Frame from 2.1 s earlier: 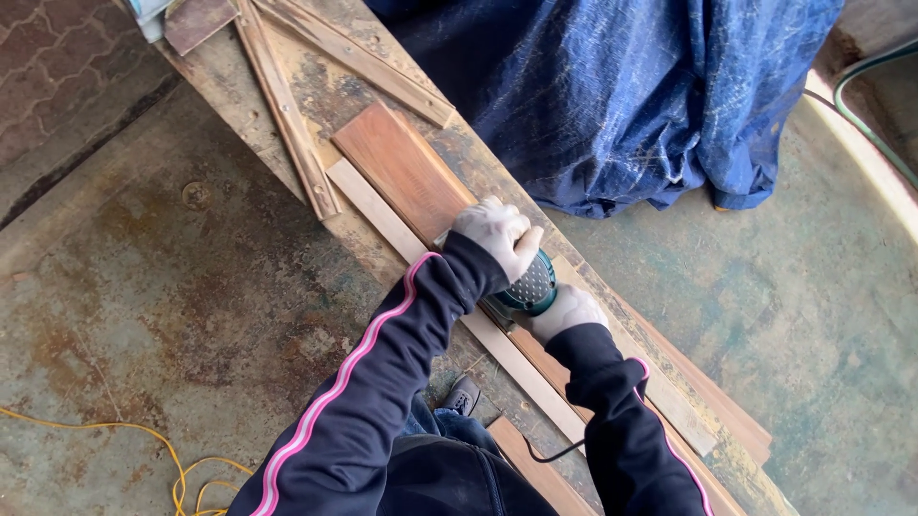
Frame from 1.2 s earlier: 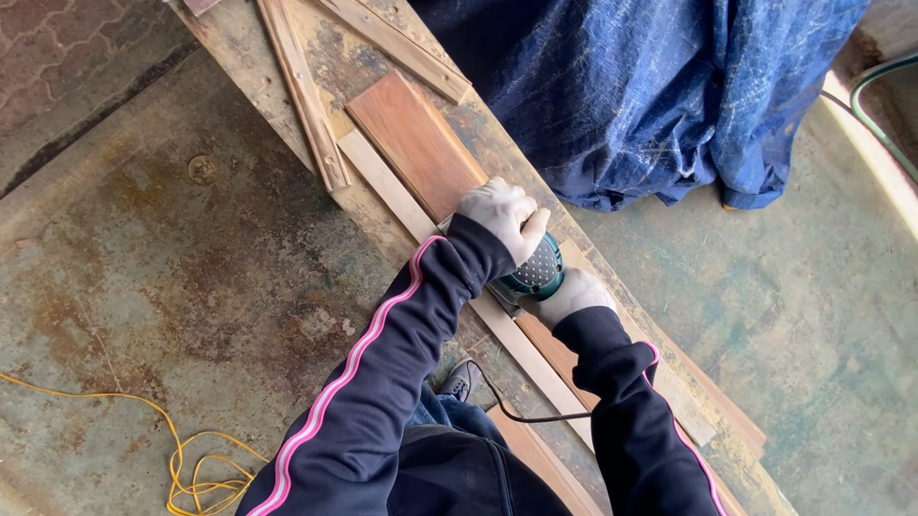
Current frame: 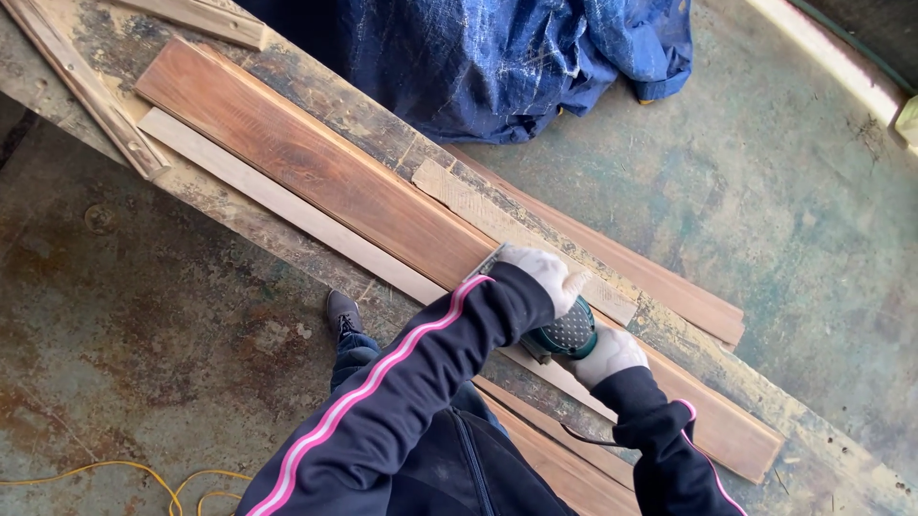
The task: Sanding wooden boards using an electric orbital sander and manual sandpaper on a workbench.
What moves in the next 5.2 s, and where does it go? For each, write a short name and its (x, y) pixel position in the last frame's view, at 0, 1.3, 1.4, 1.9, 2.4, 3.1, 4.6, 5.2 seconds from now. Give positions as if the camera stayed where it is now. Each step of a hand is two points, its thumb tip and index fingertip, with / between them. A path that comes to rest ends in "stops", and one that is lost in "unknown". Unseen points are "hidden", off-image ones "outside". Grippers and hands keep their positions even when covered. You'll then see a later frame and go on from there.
teal electric orbital sander: (562, 328) (568, 312) (560, 306) (492, 260) (346, 159) (238, 142) (375, 233) (238, 125)
left hand: (583, 274)/(552, 282) (583, 258)/(564, 264) (574, 250)/(555, 258) (485, 195)/(472, 214) (335, 85)/(334, 116) (237, 74)/(249, 100) (380, 169)/(368, 188) (225, 52)/(228, 82)
right hand: (554, 355)/(580, 347) (565, 339)/(592, 344) (558, 333)/(584, 338) (497, 297)/(524, 285) (355, 203)/(384, 191) (269, 184)/(282, 184) (374, 271)/(405, 265) (258, 167)/(283, 163)

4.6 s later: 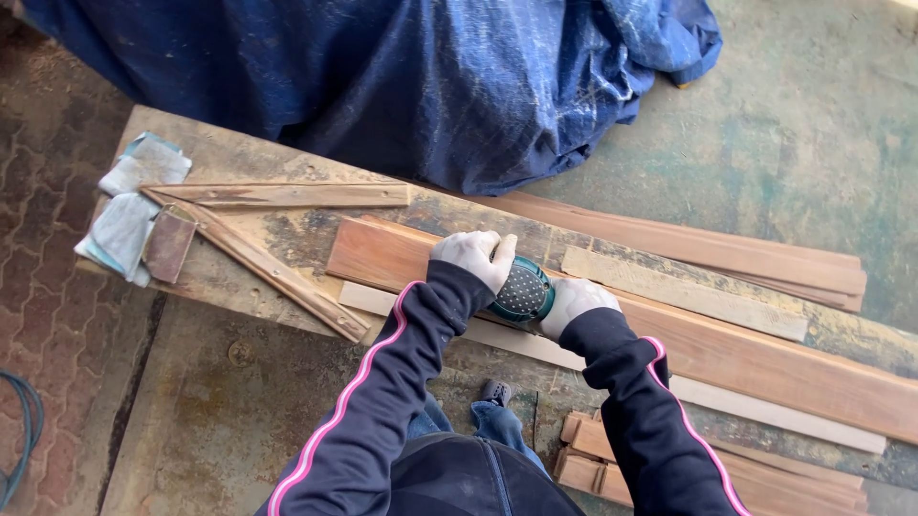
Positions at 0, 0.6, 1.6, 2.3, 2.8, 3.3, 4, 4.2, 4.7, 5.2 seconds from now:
teal electric orbital sander: (518, 291) (375, 242) (578, 293) (691, 326) (636, 313) (499, 280) (383, 274) (417, 284) (559, 316) (704, 308)
left hand: (512, 237)/(497, 254) (354, 187)/(352, 207) (578, 237)/(560, 253) (700, 274)/(676, 285) (635, 262)/(615, 273) (479, 227)/(472, 247) (358, 219)/(359, 233) (394, 229)/(393, 244) (542, 259)/(530, 274) (710, 260)/(667, 274)
right hand: (528, 324)/(546, 307) (405, 271)/(417, 259) (584, 325)/(605, 312) (690, 356)/(711, 344) (638, 340)/(654, 324) (513, 311)/(530, 290) (404, 307)/(418, 284) (436, 317)/(455, 295) (572, 343)/(584, 318) (698, 333)/(720, 324)

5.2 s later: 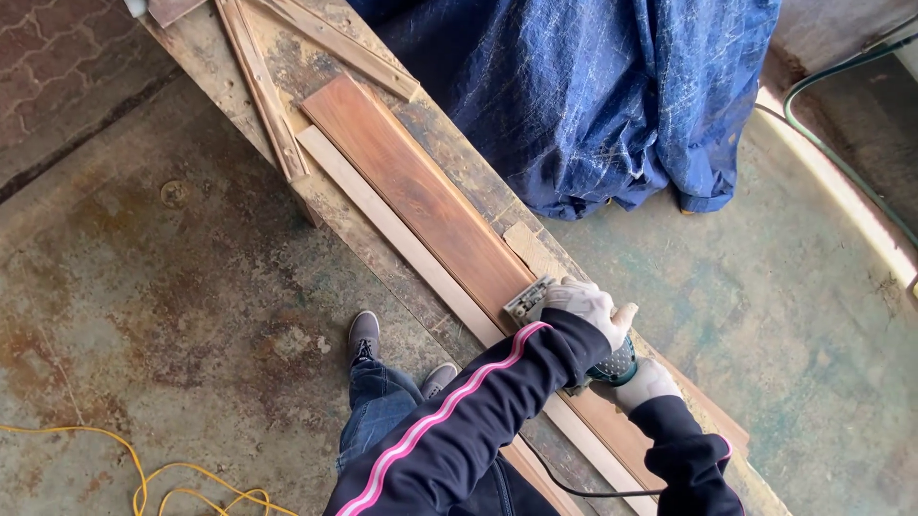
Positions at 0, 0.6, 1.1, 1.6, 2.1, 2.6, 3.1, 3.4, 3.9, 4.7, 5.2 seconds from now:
teal electric orbital sander: (605, 358) (522, 282) (400, 162) (352, 110) (443, 187) (542, 300) (623, 409) (632, 432) (549, 325) (641, 455) (609, 384)
left hand: (630, 306)/(591, 307) (528, 220)/(506, 233) (393, 91)/(380, 117) (344, 37)/(336, 64) (443, 119)/(428, 139) (558, 240)/(535, 247) (658, 371)/(620, 361) (664, 399)/(632, 389) (574, 288)/(549, 288) (670, 419)/(638, 410) (634, 348)/(606, 346)
right hand: (590, 384)/(613, 389) (521, 314)/(540, 301) (403, 201)/(430, 188) (356, 149)/(389, 138) (442, 227)/(467, 216) (532, 330)/(554, 327) (606, 432)/(628, 431) (616, 453)/(639, 453) (542, 353)/(566, 349) (623, 473)/(648, 474) (599, 414)/(623, 409)

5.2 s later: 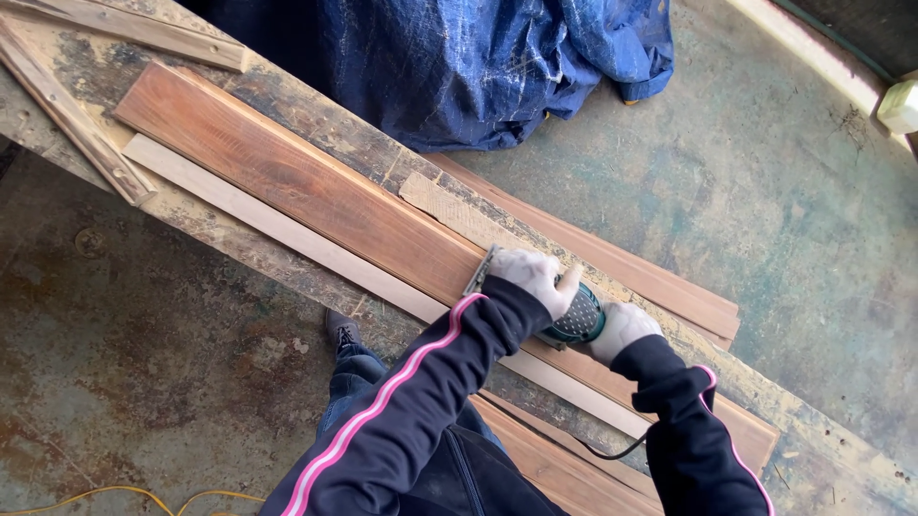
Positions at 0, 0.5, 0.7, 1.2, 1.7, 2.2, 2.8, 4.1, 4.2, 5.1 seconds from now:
teal electric orbital sander: (571, 314) (481, 249) (447, 228) (325, 169) (209, 111) (176, 144) (456, 292) (672, 399) (651, 385) (392, 287)
left hand: (579, 271)/(555, 276) (474, 192)/(454, 206) (435, 165)/(419, 185) (291, 97)/(294, 127) (173, 29)/(187, 62) (160, 80)/(176, 105) (456, 239)/(437, 248) (685, 361)/(653, 366) (659, 345)/(629, 352) (384, 232)/(371, 248)
right hand: (571, 346)/(597, 334) (491, 285)/(511, 262) (457, 264)/(476, 243) (345, 212)/(371, 187) (229, 154)/(262, 134) (224, 181)/(239, 178) (482, 324)/(484, 309) (674, 429)/(682, 411) (652, 415)/(661, 397) (433, 321)/(438, 311)

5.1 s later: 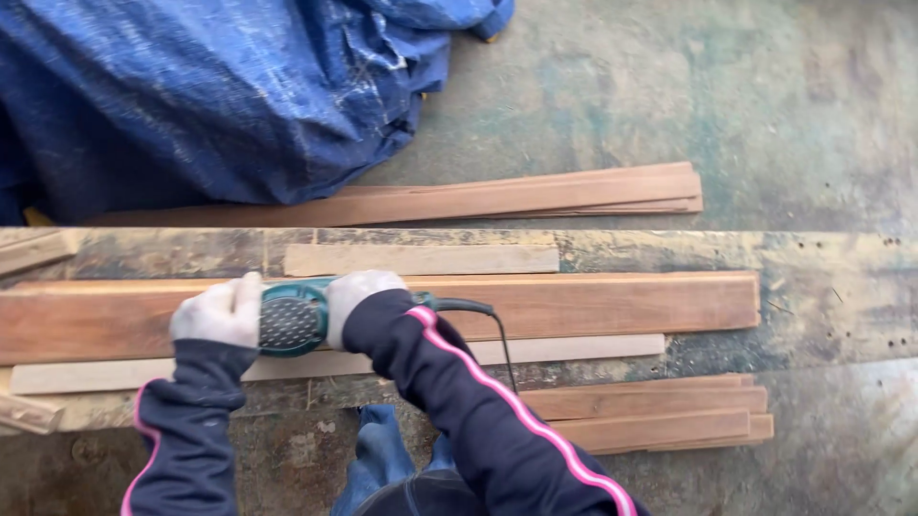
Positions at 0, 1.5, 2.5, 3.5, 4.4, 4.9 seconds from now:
teal electric orbital sander: (291, 318) (629, 323) (379, 327) (108, 313) (93, 313) (257, 318)
left hand: (257, 275)/(262, 293) (613, 281)/(600, 295) (329, 282)/(337, 298) (18, 247)/(64, 273) outside/(33, 277) (179, 259)/(206, 281)
right hand: (340, 330)/(346, 318) (634, 348)/(644, 326) (401, 346)/(425, 321) (130, 348)/(162, 311) (119, 349)/(146, 311) (281, 355)/(309, 322)

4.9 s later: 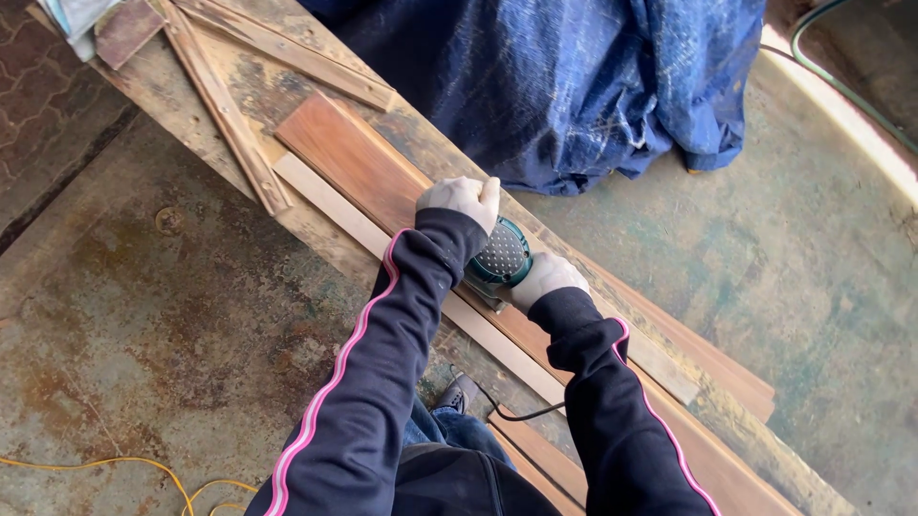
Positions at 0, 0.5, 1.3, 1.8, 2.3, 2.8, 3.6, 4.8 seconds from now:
teal electric orbital sander: (498, 254) (593, 348) (569, 366) (635, 409) (757, 496) (711, 446) (560, 364) (397, 248)
left hand: (493, 176)/(479, 202) (606, 282)/(578, 295) (584, 316)/(564, 323) (653, 365)/(624, 366) (769, 462)/(737, 449) (738, 422)/(711, 415) (559, 299)/(534, 314) (387, 184)/(371, 193)
right hand: (496, 293)/(522, 283) (587, 380)/(610, 373) (587, 397)/(588, 386) (655, 447)/(649, 431) outside/(749, 498) (697, 470)/(712, 449) (560, 400)/(578, 376) (391, 278)/(427, 259)

